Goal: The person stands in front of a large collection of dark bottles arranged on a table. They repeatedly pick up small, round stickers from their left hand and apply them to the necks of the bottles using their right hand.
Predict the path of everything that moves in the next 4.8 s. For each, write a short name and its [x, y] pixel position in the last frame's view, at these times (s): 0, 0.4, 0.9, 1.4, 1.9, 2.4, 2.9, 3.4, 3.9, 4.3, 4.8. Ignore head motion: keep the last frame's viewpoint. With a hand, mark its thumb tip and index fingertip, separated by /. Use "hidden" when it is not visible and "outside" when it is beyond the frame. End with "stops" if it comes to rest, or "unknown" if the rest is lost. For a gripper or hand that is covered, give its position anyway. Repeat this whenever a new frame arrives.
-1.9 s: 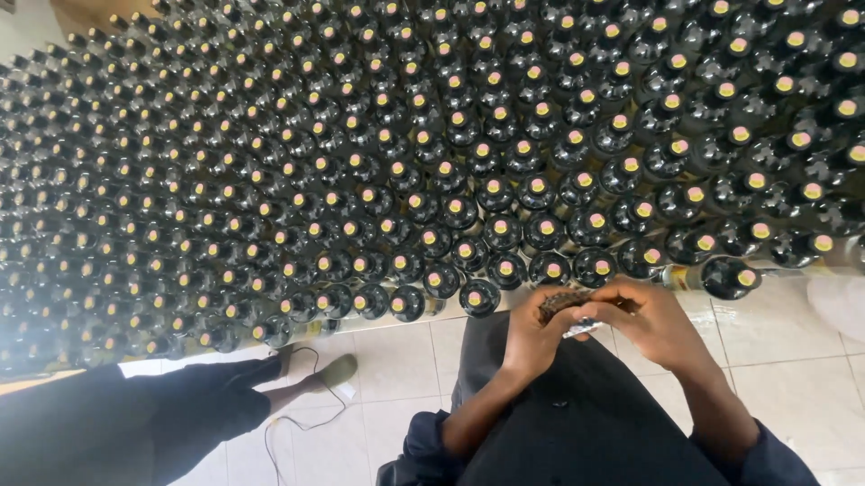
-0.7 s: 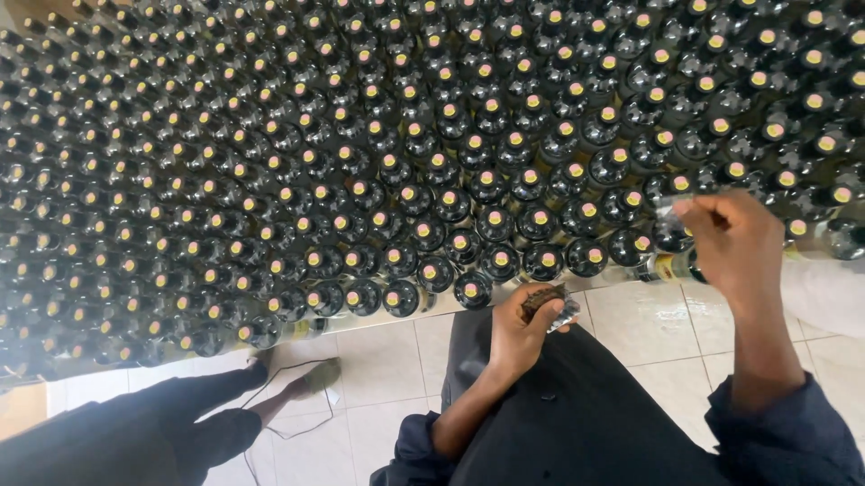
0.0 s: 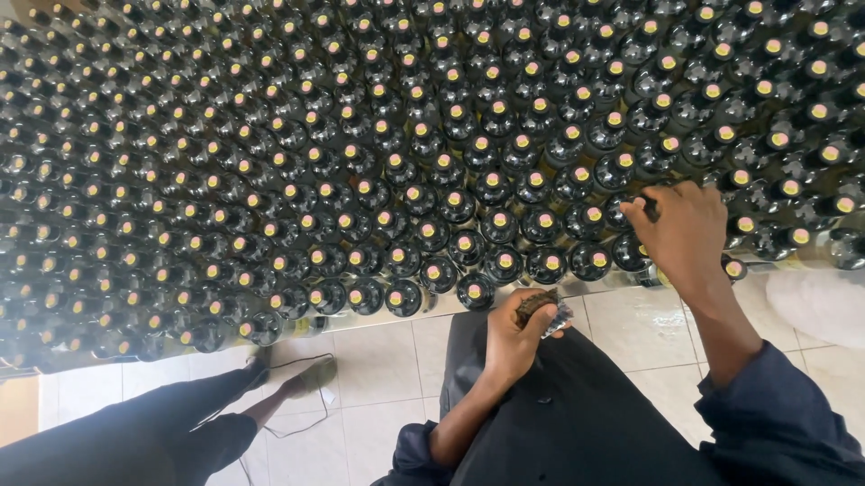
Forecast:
bundle of plastic neck seals: [543, 312] [552, 310] [561, 312] [544, 313] [560, 316] [553, 316] [560, 318] [572, 319] [605, 321] [636, 334] [659, 336]
clear plastic neck seal: hidden hidden hidden [756, 251] [738, 270] [750, 283] [736, 278] [727, 275] hidden hidden hidden
left hand: [553, 306]/[552, 301] [562, 305]/[559, 295] [561, 305]/[557, 289] [550, 306]/[546, 296] [569, 309]/[567, 304] [561, 311]/[559, 305] [572, 312]/[566, 306] [585, 314]/[579, 307] [617, 321]/[611, 309] [650, 332]/[643, 312] [672, 330]/[660, 319]
right hand: [627, 204]/[649, 194] [614, 231]/[632, 208] [586, 295]/[585, 297] [777, 243]/[788, 289] [757, 259]/[785, 314] [774, 274]/[765, 318] [731, 263]/[730, 268] [708, 279]/[736, 263] [717, 305]/[753, 297] [659, 326]/[658, 328] [797, 237]/[820, 281]

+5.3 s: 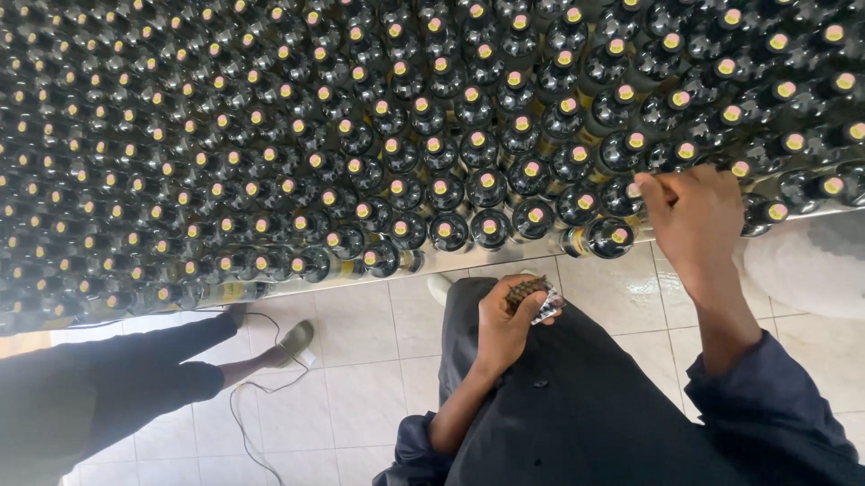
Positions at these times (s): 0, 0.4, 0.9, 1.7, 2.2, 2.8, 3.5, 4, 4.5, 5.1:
bundle of plastic neck seals: [534, 297] [535, 294] [536, 283] [558, 275] [565, 273] [565, 277] [581, 280] [586, 278] [593, 272] [572, 264]
clear plastic neck seal: hidden hidden hidden [718, 223] [710, 209] [687, 209] hidden hidden hidden hidden
left hand: [542, 294]/[540, 283] [545, 291]/[543, 281] [547, 281]/[546, 259] [569, 268]/[572, 262] [577, 268]/[578, 261] [578, 272]/[579, 267] [591, 280]/[589, 254] [576, 273]/[586, 262] [590, 272]/[592, 261] [568, 259]/[568, 262]
right hand: [641, 178]/[657, 193] [619, 206]/[649, 179] [558, 286]/[561, 279] [737, 216]/[736, 248] [727, 194]/[736, 248] [666, 208]/[691, 199] [595, 282]/[599, 269] [603, 273]/[606, 267] [603, 266]/[608, 259] [729, 146]/[740, 162]

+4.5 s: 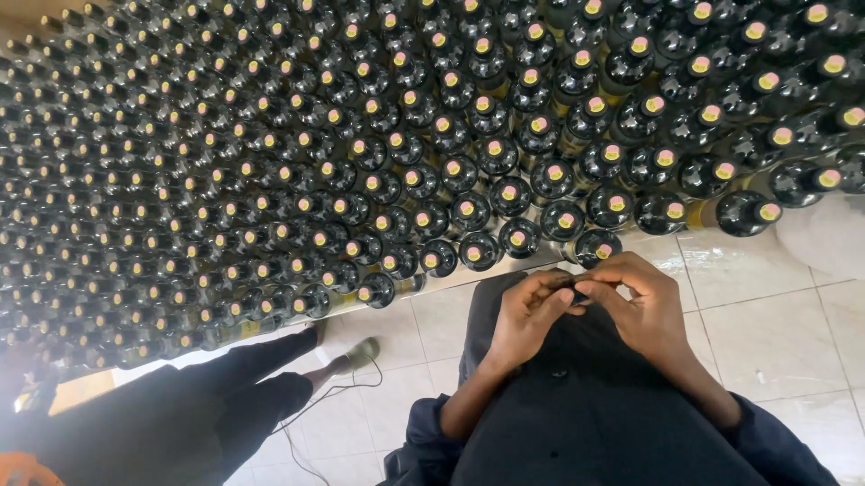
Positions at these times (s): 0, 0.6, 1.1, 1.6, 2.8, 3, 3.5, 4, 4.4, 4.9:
bundle of plastic neck seals: [573, 290] [552, 284] [533, 277] [530, 276] [561, 264] [556, 266] [541, 266] [543, 267] [547, 258] [565, 252]
clear plastic neck seal: hidden [694, 154] [690, 149] [663, 154] hidden hidden hidden hidden hidden hidden
clear plastic neck seal: hidden hidden hidden hidden [607, 219] [642, 152] [616, 147] [616, 151] hidden hidden
left hand: [571, 290]/[573, 278] [545, 281]/[549, 281] [526, 274]/[533, 273] [524, 275]/[531, 276] [557, 262]/[561, 260] [552, 264]/[556, 264] [536, 262]/[542, 262] [538, 262]/[543, 265] [547, 254]/[552, 253] [560, 251]/[564, 245]
right hand: [582, 284]/[586, 276] [705, 146]/[722, 159] [700, 132]/[741, 180] [660, 151]/[679, 144] [612, 224]/[611, 221] [649, 146]/[667, 149] [615, 144]/[633, 135] [595, 165]/[617, 133] [617, 164]/[639, 131] [579, 245]/[583, 239]

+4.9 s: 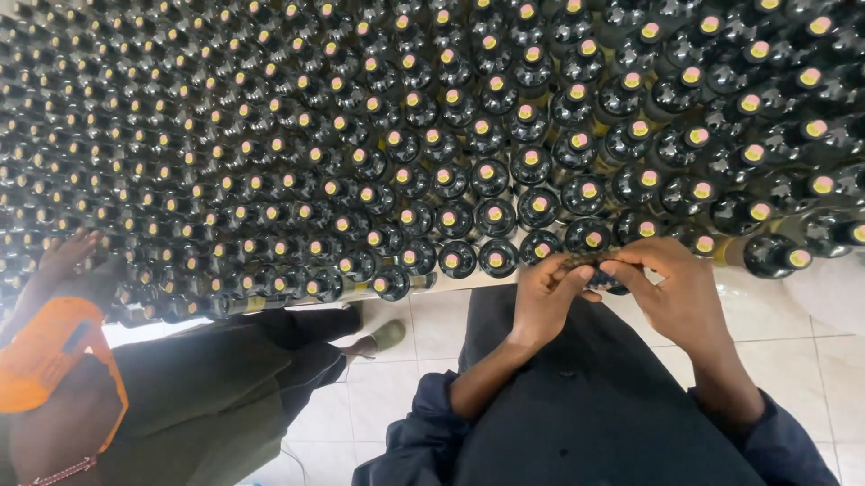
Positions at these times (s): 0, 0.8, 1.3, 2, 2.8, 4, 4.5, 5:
bundle of plastic neck seals: [592, 273] [562, 268] [561, 267] [559, 266] [568, 259] [558, 266] [564, 268] [574, 266]
clear plastic neck seal: hidden [664, 121] [652, 119] [646, 125] hidden hidden hidden hidden
left hand: [587, 270]/[591, 266] [558, 265]/[562, 262] [556, 264]/[559, 265] [554, 263]/[558, 267] [566, 257]/[571, 254] [554, 262]/[559, 266] [561, 263]/[566, 266] [571, 267]/[575, 267]
right hand: [608, 267]/[611, 262] [672, 104]/[706, 145] [658, 103]/[696, 149] [649, 107]/[683, 142] [583, 248]/[589, 241] [707, 111]/[737, 146] [671, 146]/[710, 129] [675, 161]/[699, 134]

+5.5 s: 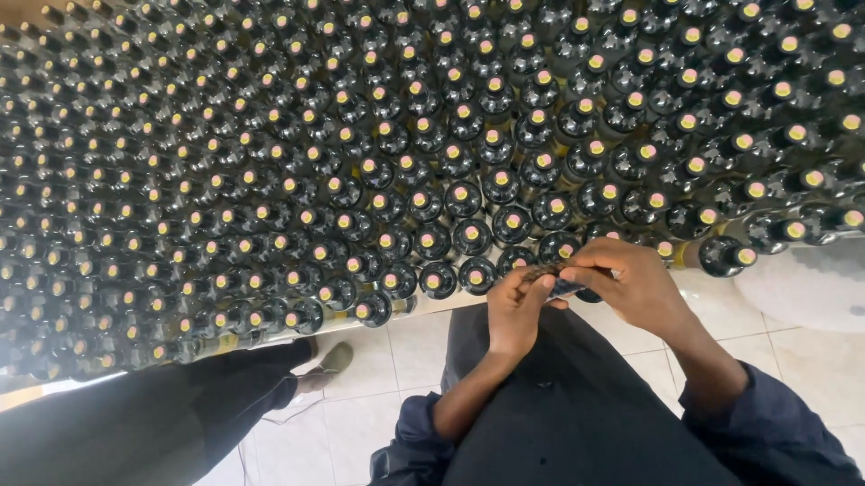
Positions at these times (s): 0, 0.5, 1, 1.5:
bundle of plastic neck seals: [557, 279] [532, 276] [524, 275] [521, 275]
left hand: [547, 276]/[549, 270] [526, 273]/[530, 270] [517, 271]/[520, 272] [515, 271]/[518, 277]
right hand: [568, 267]/[568, 269] [663, 85]/[679, 99] [656, 68]/[690, 109] [646, 69]/[662, 96]

